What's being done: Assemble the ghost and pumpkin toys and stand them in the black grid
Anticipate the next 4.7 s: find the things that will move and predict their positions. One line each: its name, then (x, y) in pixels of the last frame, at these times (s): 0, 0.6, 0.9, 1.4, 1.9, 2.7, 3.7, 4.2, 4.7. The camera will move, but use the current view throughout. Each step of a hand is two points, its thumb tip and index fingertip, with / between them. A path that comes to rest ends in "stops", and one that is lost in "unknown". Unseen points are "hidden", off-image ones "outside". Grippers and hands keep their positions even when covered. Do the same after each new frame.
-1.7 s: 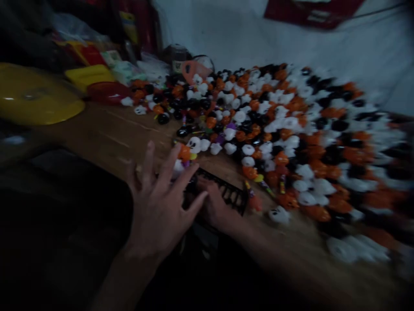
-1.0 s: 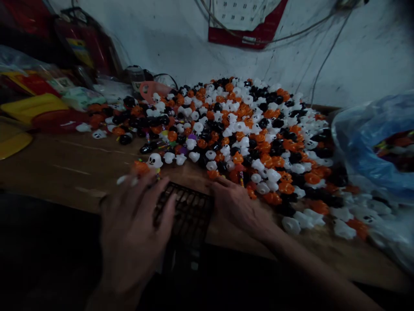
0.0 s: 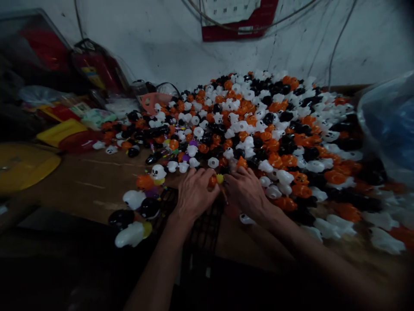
orange pumpkin toy with yellow collar: (215, 181) (190, 193) (199, 186) (171, 185) (165, 193) (165, 192) (160, 195) stops
left hand: (215, 185)/(216, 176) (199, 191)/(197, 188) (179, 190)/(165, 169) (149, 198)/(147, 176) unknown
right hand: (226, 185)/(227, 187) (206, 212)/(206, 217) (202, 205)/(200, 206) (167, 200)/(165, 200) (165, 205)/(163, 206) (168, 205)/(168, 208) (165, 155)/(164, 158) (156, 154)/(152, 156) (182, 160)/(181, 162)

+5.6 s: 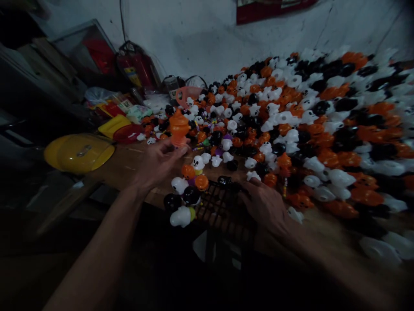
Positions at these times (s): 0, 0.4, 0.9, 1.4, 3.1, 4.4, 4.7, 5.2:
orange pumpkin toy with orange collar: (179, 128) (212, 145) (209, 146) (217, 168) hidden (224, 218) (228, 213) (222, 208)
black round-headed toy: (224, 181) (214, 164) (211, 168) hidden (206, 170) stops
left hand: (190, 149)/(190, 145) (205, 157)/(209, 154) (201, 156)/(202, 156) (205, 179)/(212, 170) unknown
right hand: (243, 193)/(243, 192) (214, 176)/(213, 175) (213, 179)/(211, 177) (213, 181)/(210, 178) (212, 184)/(209, 180) (246, 238)/(250, 252) (230, 242)/(227, 240) (211, 223)/(213, 221)

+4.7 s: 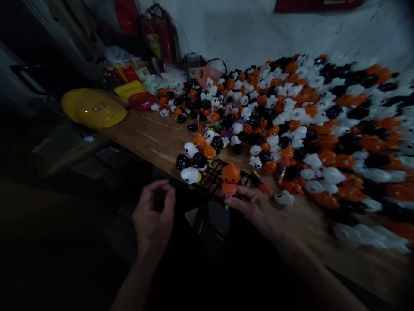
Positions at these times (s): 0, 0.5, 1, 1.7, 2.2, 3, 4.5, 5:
orange pumpkin toy with orange collar: (230, 178) (222, 177) (214, 181) (211, 182) (203, 181) stops
black toy with red collar: hidden hidden hidden hidden hidden hidden (226, 156) (200, 163)
black toy with white collar: hidden hidden hidden hidden hidden hidden (172, 117) (174, 129)
left hand: (173, 195)/(166, 187) (206, 197)/(204, 189) (187, 185)/(184, 170) (192, 185)/(184, 172) (210, 189)/(190, 175) unknown
right hand: (228, 198)/(224, 200) (212, 187)/(213, 187) (209, 189)/(209, 189) (208, 191)/(208, 194) (208, 194)/(207, 194) (261, 144)/(259, 149) (236, 152)/(232, 153) (211, 169)/(209, 163)

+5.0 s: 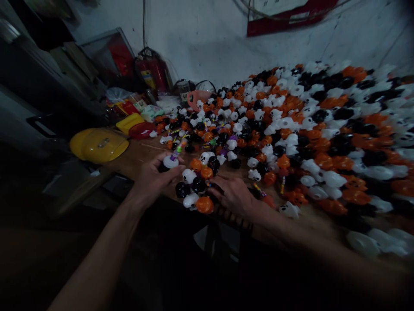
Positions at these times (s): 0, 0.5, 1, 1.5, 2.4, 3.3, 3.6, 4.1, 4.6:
black toy with red collar: (200, 186) (203, 188) (207, 190) (211, 193) stops
black toy with white collar: (169, 162) (208, 180) (212, 176) (231, 186) (235, 179) (232, 182) (230, 184) (227, 185) (225, 189)
left hand: (187, 168)/(183, 161) (205, 184)/(211, 181) (208, 183)/(219, 166) (214, 182)/(210, 183) (211, 183)/(207, 183) (212, 183)/(208, 183) (212, 183)/(208, 182) (211, 186)/(206, 186) (207, 190)/(207, 185)
right hand: (212, 190)/(209, 184) (221, 185)/(216, 186) (221, 181)/(220, 179) (249, 194)/(243, 193) (241, 199)/(236, 199) (231, 199)/(229, 201) (224, 196)/(222, 193) stops

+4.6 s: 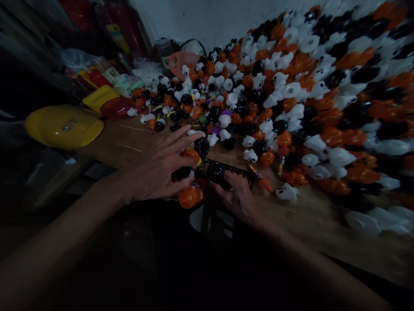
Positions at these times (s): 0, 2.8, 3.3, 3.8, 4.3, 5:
black toy with white collar: (215, 174) (206, 166) (205, 173) (207, 170) (209, 170) (205, 169)
right hand: (214, 183)/(211, 179) (206, 179)/(204, 177) (210, 183)/(208, 182) (210, 181)/(204, 180) (210, 182)/(204, 179) (208, 183)/(201, 179)

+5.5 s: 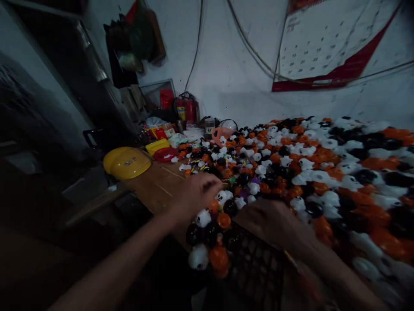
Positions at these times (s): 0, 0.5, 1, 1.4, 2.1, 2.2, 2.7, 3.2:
black toy with orange collar: hidden (209, 180) (219, 170) (250, 211) (202, 167) (207, 175) (252, 208) (249, 206)
white ghost toy with yellow collar: hidden hidden hidden hidden (231, 160) (231, 160) (270, 211) (265, 251)
left hand: (217, 185)/(219, 187) (208, 187)/(211, 180) (226, 176)/(226, 170) (258, 215)/(262, 210) (210, 171)/(208, 164) (216, 179)/(215, 172) (266, 219)/(258, 207) (261, 222)/(253, 216)
right hand: (251, 211)/(249, 222) (220, 180)/(217, 182) (226, 162)/(228, 162) (252, 158)/(250, 160) (229, 157)/(232, 159) (233, 152)/(235, 157) (286, 222)/(290, 227) (289, 279)/(282, 277)

